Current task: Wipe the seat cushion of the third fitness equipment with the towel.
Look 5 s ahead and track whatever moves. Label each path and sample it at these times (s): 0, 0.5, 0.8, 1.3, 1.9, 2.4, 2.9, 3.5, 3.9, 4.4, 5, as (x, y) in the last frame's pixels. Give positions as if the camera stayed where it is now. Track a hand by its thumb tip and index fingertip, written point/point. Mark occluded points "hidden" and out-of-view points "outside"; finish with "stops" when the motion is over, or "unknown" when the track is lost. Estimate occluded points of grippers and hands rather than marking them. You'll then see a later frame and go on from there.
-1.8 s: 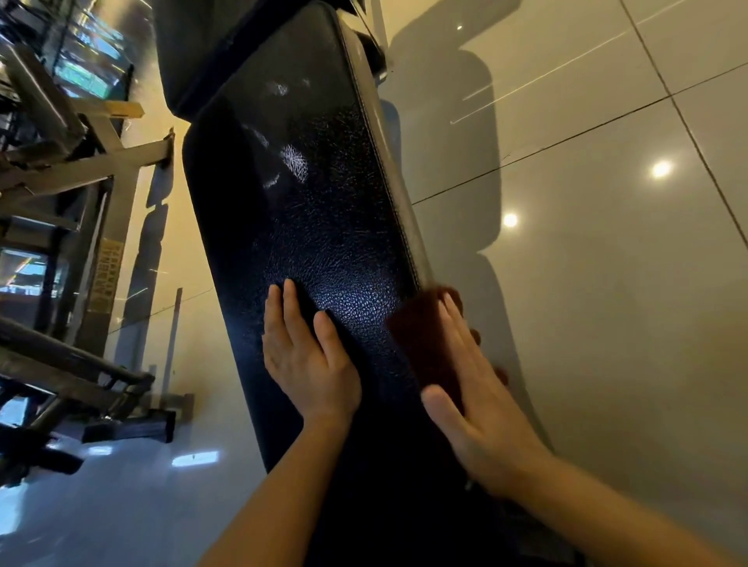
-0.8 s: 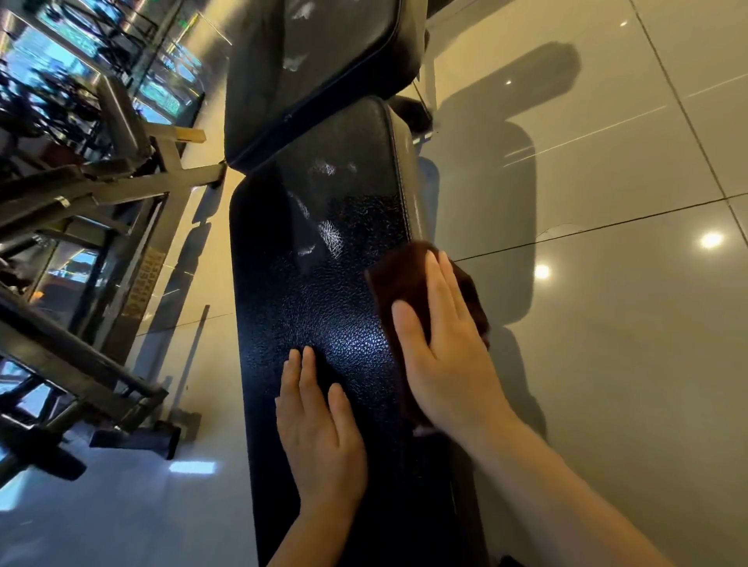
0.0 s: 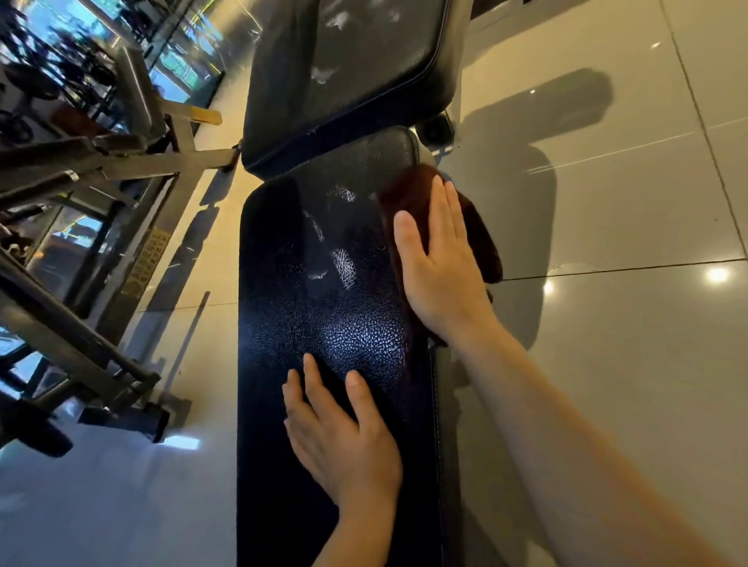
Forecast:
dark brown towel: (435, 234) (428, 347) (434, 400) (453, 265) (466, 329) (465, 345) (464, 309) (446, 282) (486, 246) (489, 316) (456, 235)
left hand: (354, 384)/(302, 352) (351, 377)/(304, 356) (348, 384)/(303, 359) (352, 379)/(304, 353) (349, 378)/(302, 353) (348, 376)/(301, 354) (347, 371)/(300, 356) (343, 372)/(301, 356) stops
right hand: (401, 208)/(435, 169) (404, 355)/(439, 298) (417, 410)/(443, 347) (411, 237)/(437, 204) (406, 313)/(441, 259) (409, 350)/(439, 288) (417, 328)/(445, 262) (415, 303)/(439, 252) (432, 209)/(437, 196) (406, 350)/(438, 275) (399, 254)/(433, 208)

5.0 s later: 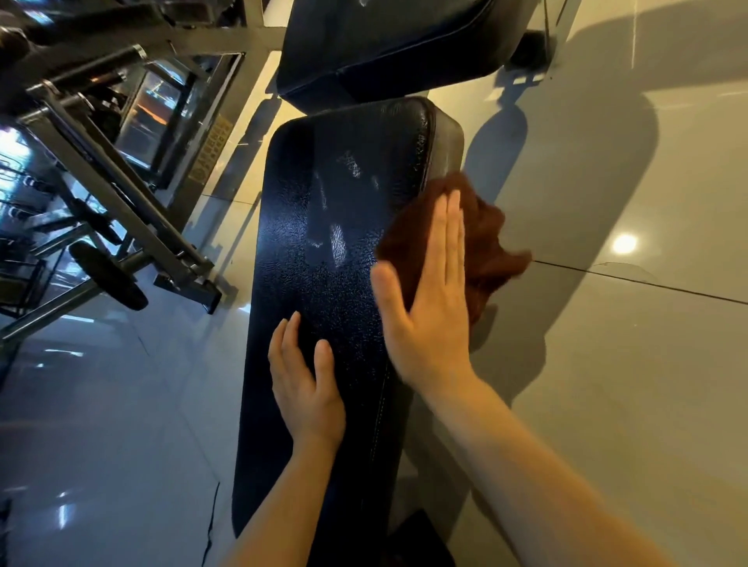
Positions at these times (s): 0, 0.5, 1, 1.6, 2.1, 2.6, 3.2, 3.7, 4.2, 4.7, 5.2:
dark brown towel: (450, 246) (456, 257) (439, 357) (460, 195) (460, 274) (452, 327) (424, 424) (387, 441) (365, 545) (351, 549) (353, 454)
left hand: (316, 343)/(294, 311) (317, 343)/(295, 312) (315, 344)/(294, 312) (315, 345)/(295, 313) (314, 344)/(292, 313) (316, 341)/(293, 311) (355, 389)/(359, 385) (318, 433)/(325, 444) (317, 511)/(319, 507) (265, 544)/(274, 540) (269, 503)/(263, 482)
right hand: (378, 259)/(442, 202) (379, 243)/(443, 192) (373, 393)/(410, 336) (410, 224)/(447, 177) (401, 249)/(443, 205) (383, 360)/(409, 299) (356, 459)/(361, 388) (437, 387)/(423, 379) (419, 448)/(400, 446) (417, 456)/(409, 471) (297, 486)/(308, 419)

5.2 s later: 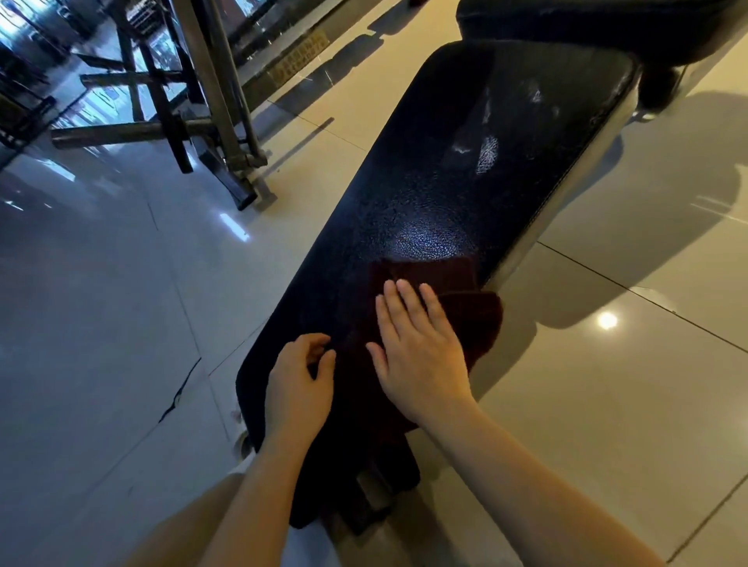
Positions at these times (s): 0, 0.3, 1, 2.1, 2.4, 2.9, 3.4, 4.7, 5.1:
dark brown towel: (421, 333) (417, 314) (427, 340) (466, 301) (494, 313) (492, 266) (536, 170) (591, 161) (520, 261)
left hand: (328, 348)/(324, 332) (325, 325)/(328, 310) (348, 305)/(353, 289) (425, 340)/(409, 326) (419, 354)/(418, 349) (390, 294)/(395, 283) (411, 285)/(393, 259) (411, 283)/(413, 255) (412, 284)/(408, 256)
right hand: (368, 338)/(386, 296) (377, 286)/(399, 222) (423, 333)/(432, 291) (479, 233)/(471, 180) (569, 235)/(571, 228) (486, 225)/(541, 193) (592, 100)/(658, 82) (571, 101)/(627, 65) (490, 241)/(560, 210)

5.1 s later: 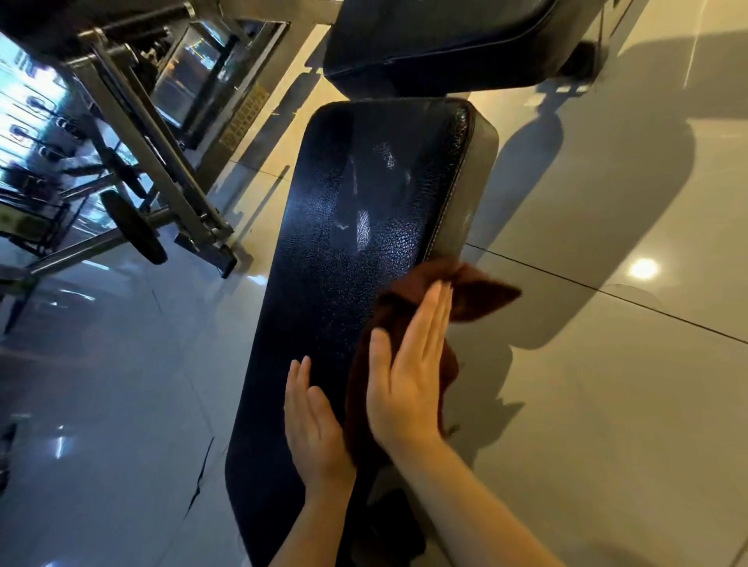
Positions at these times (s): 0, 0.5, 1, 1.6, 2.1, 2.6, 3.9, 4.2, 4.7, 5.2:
dark brown towel: (409, 345) (456, 218) (413, 314) (404, 382) outside outside (306, 430) (284, 445) (284, 403) (291, 401)
left hand: (315, 386)/(310, 353) (310, 391)/(311, 358) (311, 390)/(311, 357) (314, 388)/(304, 357) outside outside (270, 409)/(252, 409) (254, 423)/(238, 412) (310, 345)/(281, 324) (279, 360)/(259, 345)
right hand: (377, 328)/(437, 281) (437, 152)/(498, 116) (386, 275)/(456, 235) (368, 384)/(408, 341) outside/(323, 493) outside (312, 378)/(316, 342) (323, 379)/(321, 345) (316, 376)/(297, 359) (346, 295)/(338, 274)

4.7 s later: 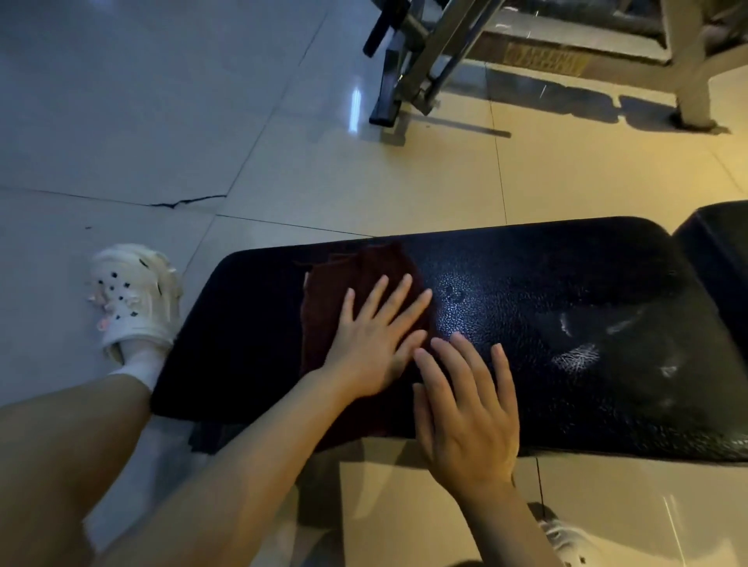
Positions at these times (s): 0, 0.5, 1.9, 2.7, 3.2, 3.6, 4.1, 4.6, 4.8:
dark brown towel: (356, 327) (355, 325) (480, 413) (479, 396) (516, 358) (549, 385) (534, 377) (560, 343) (536, 387)
left hand: (424, 332)/(426, 287) (393, 303)/(384, 261) (532, 426)/(513, 359) (548, 391)/(531, 326) (590, 335)/(573, 284) (619, 407)/(597, 334) (600, 365)/(594, 310) (642, 336)/(644, 286) (602, 407)/(603, 352)
right hand: (422, 377)/(423, 345) (515, 378)/(520, 348) (700, 493)/(697, 393) (707, 512)/(712, 409) outside/(745, 415) (720, 348)/(712, 310) (711, 350)/(706, 318) (730, 354)/(725, 314) (728, 354)/(724, 316)

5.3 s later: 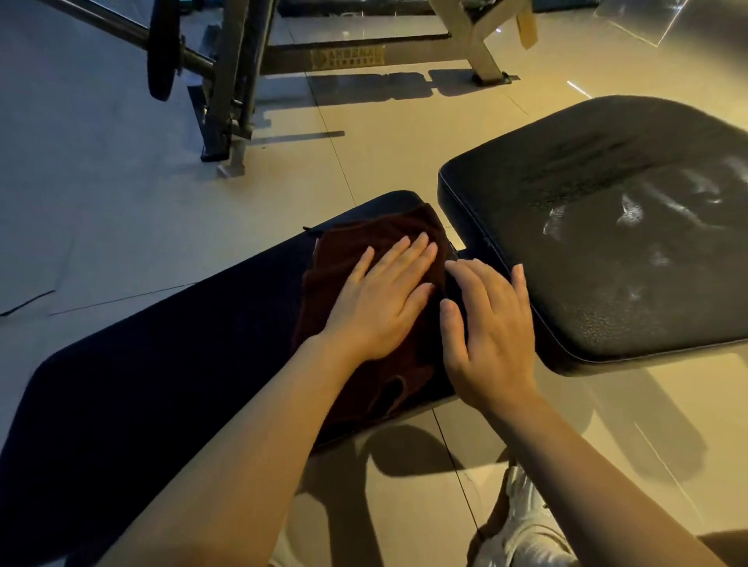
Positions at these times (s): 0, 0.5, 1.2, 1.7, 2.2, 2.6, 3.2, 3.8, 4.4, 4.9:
dark brown towel: (372, 316) (330, 367) (335, 369) (354, 370) (398, 334) (397, 351) (390, 287) (424, 334) (423, 353) (410, 331)
left hand: (428, 280)/(432, 237) (386, 351)/(385, 307) (392, 359)/(400, 308) (418, 380)/(414, 323) (437, 272)/(432, 231) (451, 300)/(438, 254) (424, 246)/(413, 210) (482, 320)/(474, 268) (485, 346)/(452, 284) (442, 266)/(421, 222)
right hand: (448, 296)/(447, 263) (449, 297)/(451, 265) (450, 300)/(449, 267) (456, 298)/(454, 262) (517, 287)/(518, 244) (527, 285)/(533, 252) (532, 287)/(537, 257) (534, 284)/(541, 255) stops

